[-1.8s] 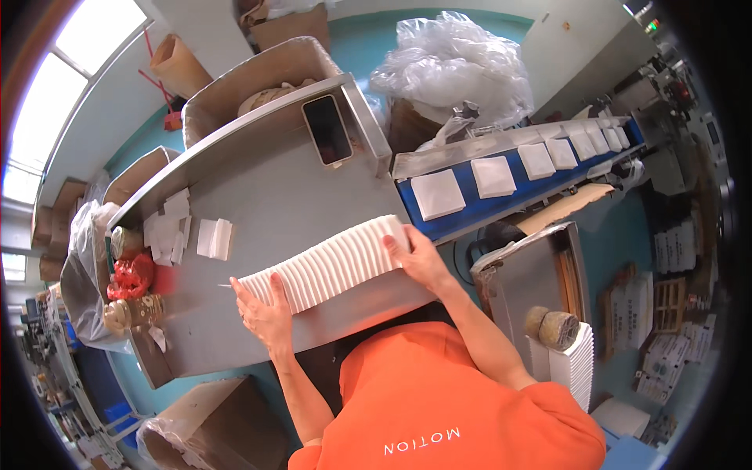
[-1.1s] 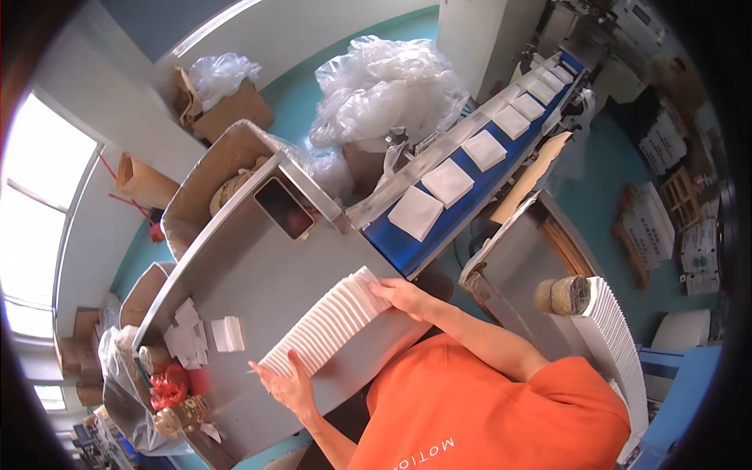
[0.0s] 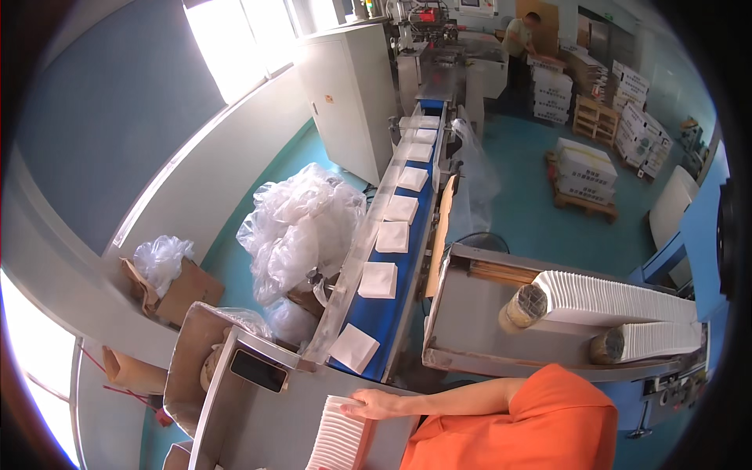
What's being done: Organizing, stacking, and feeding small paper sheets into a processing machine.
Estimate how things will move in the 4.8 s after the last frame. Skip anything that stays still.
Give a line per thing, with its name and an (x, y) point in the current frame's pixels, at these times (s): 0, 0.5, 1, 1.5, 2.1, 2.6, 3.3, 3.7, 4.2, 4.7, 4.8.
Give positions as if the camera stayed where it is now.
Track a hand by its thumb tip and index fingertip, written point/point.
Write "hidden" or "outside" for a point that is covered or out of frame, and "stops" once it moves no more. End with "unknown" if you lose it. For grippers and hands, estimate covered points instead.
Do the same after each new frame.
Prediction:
left hand: outside (330, 469)/outside (331, 464)/outside (326, 464)/outside (335, 457)/outside (335, 456)/outside (335, 450)/(301, 469) unknown
right hand: (343, 410)/(348, 407) (366, 379)/(364, 385) (376, 386)/(374, 387) (361, 396)/(358, 403) (361, 387)/(364, 389) (372, 377)/(369, 379) (361, 379)/(363, 383) (331, 377)/(330, 375) (356, 345)/(355, 347) (443, 295)/(442, 301) (450, 290)/(450, 298)

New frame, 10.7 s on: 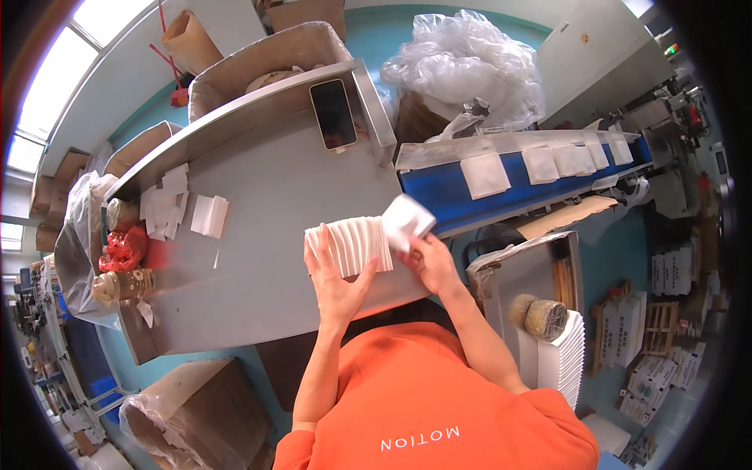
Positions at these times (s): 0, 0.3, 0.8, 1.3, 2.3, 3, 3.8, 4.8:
row of folded white paper sheets: (350, 244) (353, 243) (346, 243) (359, 243) (352, 239) (350, 238) (365, 239) (364, 238)
small bundle of white paper sheets: hidden hidden hidden hidden (425, 191) (426, 223) (392, 237) hidden
left hand: (373, 261)/(321, 225) (380, 261)/(332, 224) (373, 257)/(329, 223) (382, 261)/(334, 222) (372, 254)/(342, 217) (364, 252)/(333, 218) (389, 256)/(344, 219) (387, 255)/(351, 217)
right hand: (409, 235)/(400, 233) (385, 237)/(374, 240) (398, 247)/(391, 246) (387, 242)/(378, 246) (428, 199)/(454, 195) (437, 217)/(446, 209) (394, 232)/(385, 236) (405, 244)/(395, 242)

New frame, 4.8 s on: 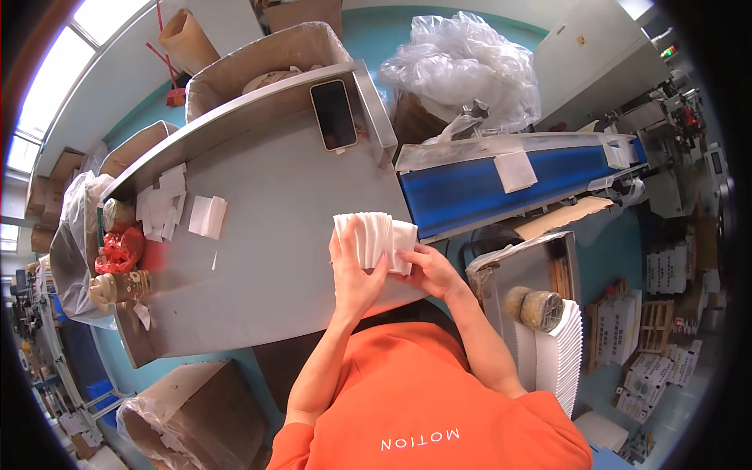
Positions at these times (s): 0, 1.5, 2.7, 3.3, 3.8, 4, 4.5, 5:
long row of folded white paper sheets: (559, 351) (559, 351) (559, 351) (540, 353) (549, 366) (547, 365) (548, 339) (553, 342)
tape-wrapped cylindrical weight: (533, 307) (533, 307) (533, 307) (538, 292) (521, 312) stops
left hand: (388, 255)/(353, 217) (390, 251)/(360, 224) (384, 261)/(375, 237) (522, 309)/(547, 268) (548, 291)/(541, 276) (556, 275)/(545, 265) (563, 266)/(551, 260) (565, 295)/(563, 269)
right hand: (405, 244)/(395, 242) (413, 236)/(405, 237) (390, 302)/(388, 303) (558, 433)/(563, 432) (553, 432)/(557, 427) (551, 434)/(557, 428) (560, 405)/(561, 404) (563, 400)/(568, 397)

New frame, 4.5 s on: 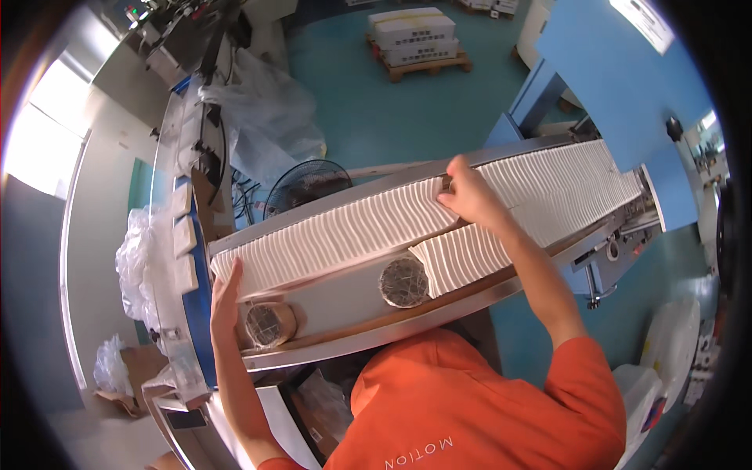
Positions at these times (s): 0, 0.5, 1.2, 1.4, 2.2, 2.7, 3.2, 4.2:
long row of folded white paper sheets: (335, 235) (321, 249) (288, 441) (305, 458) (301, 460) (277, 464) (278, 456) (299, 443)
left hand: (230, 261)/(242, 258) (240, 277)/(233, 262) outside outside outside outside outside outside
right hand: (440, 187)/(445, 178) (390, 234)/(420, 183) (282, 446)/(217, 407) (288, 465)/(222, 435) (276, 450)/(213, 416) (247, 433)/(210, 398) (204, 395)/(205, 392) (273, 462)/(210, 430)

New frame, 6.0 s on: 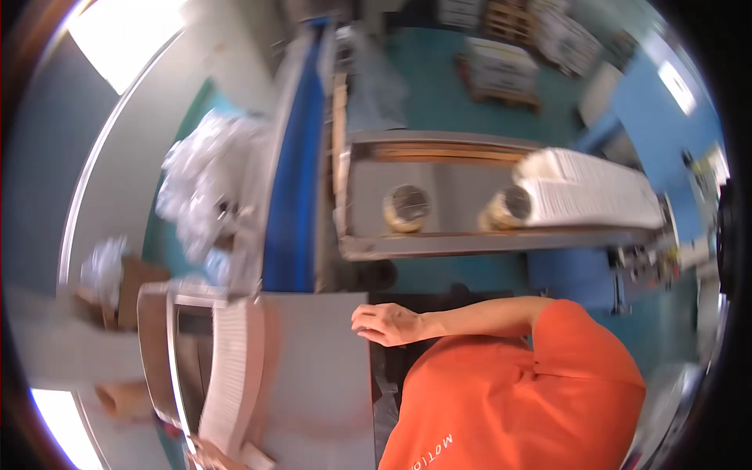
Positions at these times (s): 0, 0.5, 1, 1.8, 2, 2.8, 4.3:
long row of folded white paper sheets: (233, 374) (251, 335) (251, 335) (251, 335) hidden hidden hidden
tape-wrapped cylindrical weight: (407, 208) (407, 208) (407, 208) (407, 208) (407, 208) (493, 183) (568, 162)
long row of folded white paper sheets: (576, 167) (576, 167) (600, 197) (613, 201) (618, 194) (614, 184) (609, 208)
left hand: (200, 431)/(187, 429) (483, 190)/(473, 186) (551, 172)/(544, 179) (558, 160)/(555, 180) (559, 158)/(550, 185) (493, 189)/(483, 161) (616, 202)/(616, 200)
right hand: (363, 334)/(360, 329) (534, 245)/(539, 236) (630, 216)/(629, 212) (598, 205)/(597, 182) (568, 196)/(560, 183) (576, 194)/(566, 186) (625, 197)/(624, 196)

